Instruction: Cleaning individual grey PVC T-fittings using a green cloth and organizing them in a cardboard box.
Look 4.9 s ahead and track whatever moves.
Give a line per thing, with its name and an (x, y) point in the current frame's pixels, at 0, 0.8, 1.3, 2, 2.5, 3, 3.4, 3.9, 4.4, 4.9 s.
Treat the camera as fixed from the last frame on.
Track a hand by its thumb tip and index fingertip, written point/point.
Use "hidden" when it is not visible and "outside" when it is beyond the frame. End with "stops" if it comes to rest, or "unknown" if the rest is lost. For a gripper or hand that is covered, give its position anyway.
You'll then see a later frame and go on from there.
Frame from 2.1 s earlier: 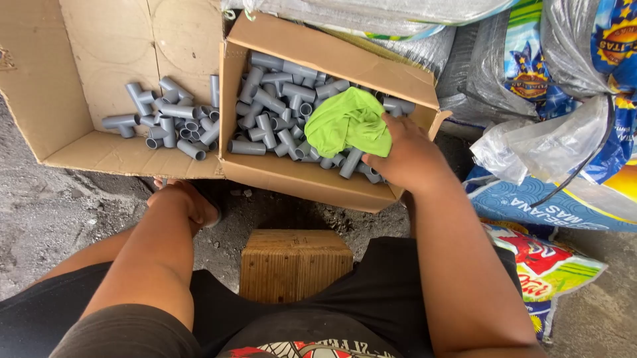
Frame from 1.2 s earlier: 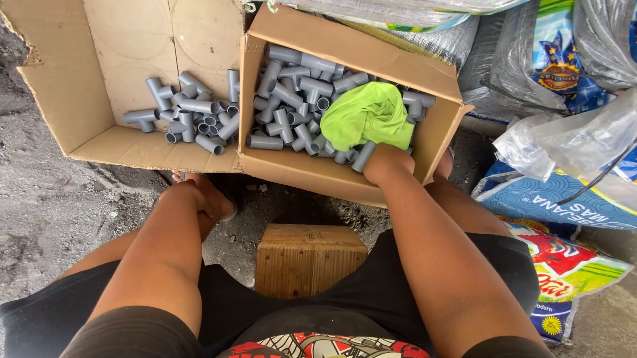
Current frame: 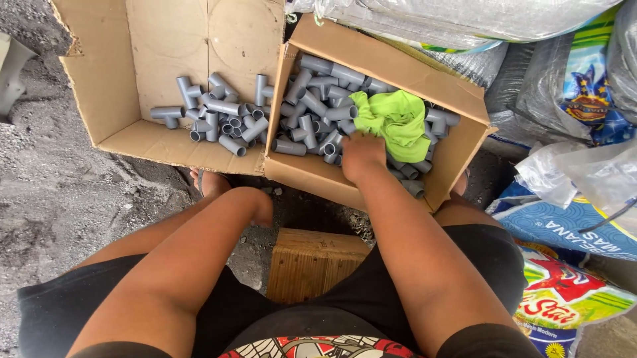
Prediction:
green cloth: (394, 121) (388, 116) (383, 131) (383, 121) (384, 146) (400, 150) (374, 147) (366, 145) (381, 124) (375, 133)
grey PVC T-fitting: hidden hidden (334, 132) (345, 162) (283, 235) (341, 136) (361, 107) (348, 116) (346, 120) (349, 126)
left hand: (270, 228)/(263, 227) (314, 129)/(315, 107) (337, 141)/(330, 124) (349, 178)/(344, 152) (285, 248)/(285, 224) (354, 150)/(349, 121) (365, 125)/(356, 91) (371, 109)/(368, 89) (363, 123)/(365, 95) (362, 136)/(367, 98)
right hand: (351, 154)/(347, 146) (367, 156)/(368, 135) (373, 152)/(374, 150) (420, 135)/(419, 132) (424, 154)/(439, 144) (442, 130)/(446, 128) (395, 103)/(391, 101) (369, 107)/(371, 92) (373, 122)/(364, 100) (366, 139)/(368, 101)

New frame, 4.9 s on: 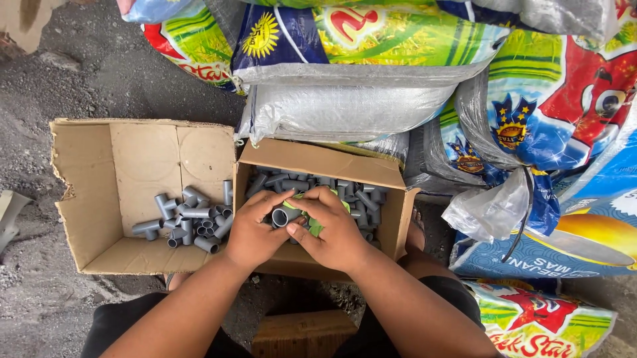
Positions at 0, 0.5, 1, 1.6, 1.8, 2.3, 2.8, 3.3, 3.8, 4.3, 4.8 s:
green cloth: (315, 214) (306, 202) (313, 205) (310, 213) (313, 203) (306, 229) (322, 226) (314, 218) (329, 198) (329, 200) (319, 204)
grey PVC T-fitting: (285, 215) (285, 216) (295, 232) (303, 216) (292, 232) (300, 220) (309, 199) (305, 200) (297, 202) (281, 214) (268, 210)
left hand: (297, 220)/(293, 193) (302, 213)/(293, 197) (305, 234)/(296, 220) (256, 216)/(286, 172) (271, 219)/(292, 180) (285, 213)/(302, 189) (290, 216)/(280, 209) (291, 213)/(283, 214) (302, 224)/(300, 206) (286, 225)/(283, 214) (277, 216)/(269, 203)
right hand: (292, 224)/(288, 198) (298, 207)/(288, 184) (276, 249)/(293, 226) (283, 212)/(289, 217) (276, 222)/(274, 225) (278, 203)/(277, 209) (301, 183)/(301, 203) (296, 187)/(296, 194) (286, 191)/(288, 183) (272, 204)/(280, 177) (272, 216)/(273, 212)

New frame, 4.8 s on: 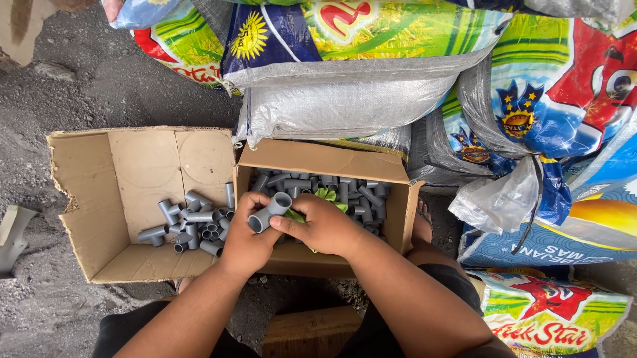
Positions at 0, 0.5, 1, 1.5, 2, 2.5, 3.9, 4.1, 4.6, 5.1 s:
green cloth: (320, 205) (304, 219) (290, 196) (292, 192) (304, 206) (306, 201) (325, 224) (317, 216) (311, 206) (307, 211)
grey PVC T-fitting: (270, 212) (259, 207) (265, 201) (267, 199) (266, 199) (283, 209) (294, 227) (289, 222) (280, 211) (277, 207)
left hand: (279, 217)/(270, 205) (268, 224)/(260, 206) (273, 214)/(273, 204) (261, 192)/(278, 211) (262, 191)/(275, 210) (293, 214)/(284, 194) (306, 236)/(301, 205) (302, 229)/(293, 202) (257, 196)/(272, 210) (284, 211)/(284, 197)
right hand: (273, 220)/(274, 214) (296, 202)/(294, 203) (287, 212)/(274, 198) (288, 209)/(280, 186) (274, 233)/(274, 184) (293, 223)/(291, 190) (300, 217)/(309, 213) (298, 210)/(303, 205) (286, 231)/(286, 186) (283, 238)/(286, 189)

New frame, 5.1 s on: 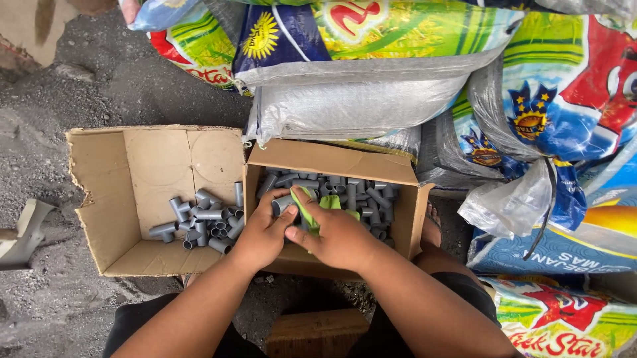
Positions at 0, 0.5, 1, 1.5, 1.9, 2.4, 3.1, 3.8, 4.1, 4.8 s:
green cloth: (315, 209) (317, 208) (321, 207) (318, 212) (315, 213) (316, 204) (317, 204) (312, 203) (316, 205) (323, 229)
grey PVC T-fitting: (285, 205) (289, 200) (298, 200) (294, 204) (292, 207) (297, 202) (299, 200) (297, 200) (294, 201) (301, 213)
left hand: (292, 209)/(292, 195) (301, 206)/(300, 190) (301, 210)/(300, 192) (306, 210)/(302, 192) (305, 213)/(299, 191) (300, 212)/(300, 188) (302, 208)/(303, 192) (297, 210)/(295, 183) (302, 207)/(296, 185) (310, 220)/(309, 196)
right hand: (290, 235)/(294, 187) (289, 228)/(303, 182) (293, 216)/(308, 188) (285, 238)/(300, 186) (286, 238)/(297, 186) (294, 213)/(300, 182) (292, 211)/(298, 188) (292, 210)/(296, 186) (289, 228)/(302, 179) (296, 262)/(309, 197)

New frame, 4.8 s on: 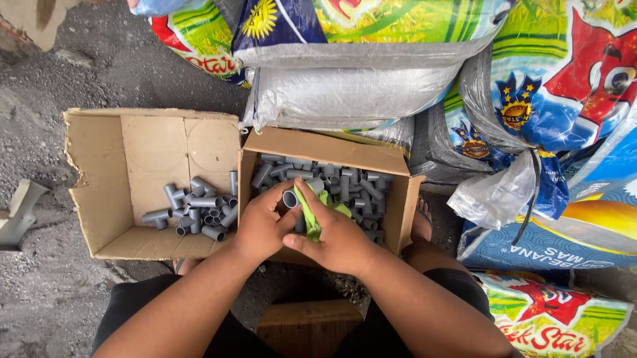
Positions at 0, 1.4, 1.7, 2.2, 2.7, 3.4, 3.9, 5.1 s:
green cloth: (314, 211) (339, 256) (355, 259) (368, 274) (314, 240) (300, 243) (318, 237) (332, 245)
grey PVC T-fitting: (293, 198) (318, 229) (349, 206) (354, 243) (302, 227) (279, 227) (300, 224) (313, 234)
left hand: (302, 205)/(301, 182) (333, 240)/(326, 218) (359, 221)/(356, 203) (358, 254)/(359, 227) (311, 239)/(308, 215) (289, 234)/(280, 212) (305, 233)/(302, 209) (320, 245)/(317, 219)
right hand: (286, 240)/(301, 180) (321, 276)/(333, 217) (347, 255)/(370, 199) (351, 284)/(373, 228) (286, 262)/(308, 210) (277, 261)/(292, 207) (324, 226)/(316, 200) (339, 220)/(324, 221)

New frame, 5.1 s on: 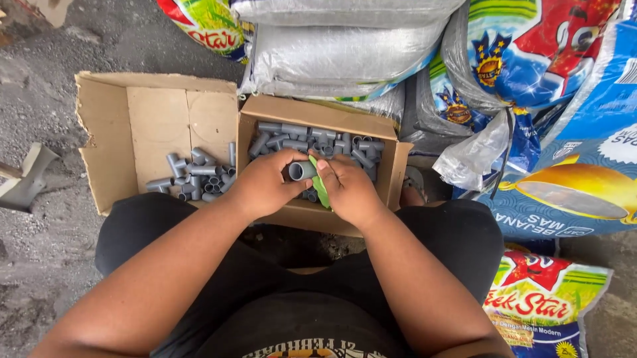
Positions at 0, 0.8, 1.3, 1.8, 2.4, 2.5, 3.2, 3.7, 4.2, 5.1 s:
green cloth: (320, 185) (294, 184) (310, 182) (304, 181) (285, 186) (284, 187) (299, 187) (293, 184) (303, 196) (286, 206)
grey PVC T-fitting: (302, 171) (287, 183) (290, 171) (286, 177) (281, 187) (280, 188) (286, 187) (288, 189) (289, 199) (274, 205)
left hand: (308, 179)/(306, 160) (296, 183)/(298, 163) (296, 178)/(290, 158) (291, 183)/(285, 163) (290, 189)/(284, 169) (289, 187)/(281, 173) (291, 190)/(280, 182) (294, 194)/(282, 183) (293, 202)/(285, 192) (280, 213)/(271, 198)
right hand: (326, 160)/(313, 165) (296, 183)/(287, 172) (313, 164)/(308, 153) (308, 174)/(304, 156) (292, 189)/(283, 177) (292, 188)/(281, 177) (296, 183)/(290, 174) (297, 190)/(289, 180) (300, 194)/(295, 184) (284, 203)/(276, 194)

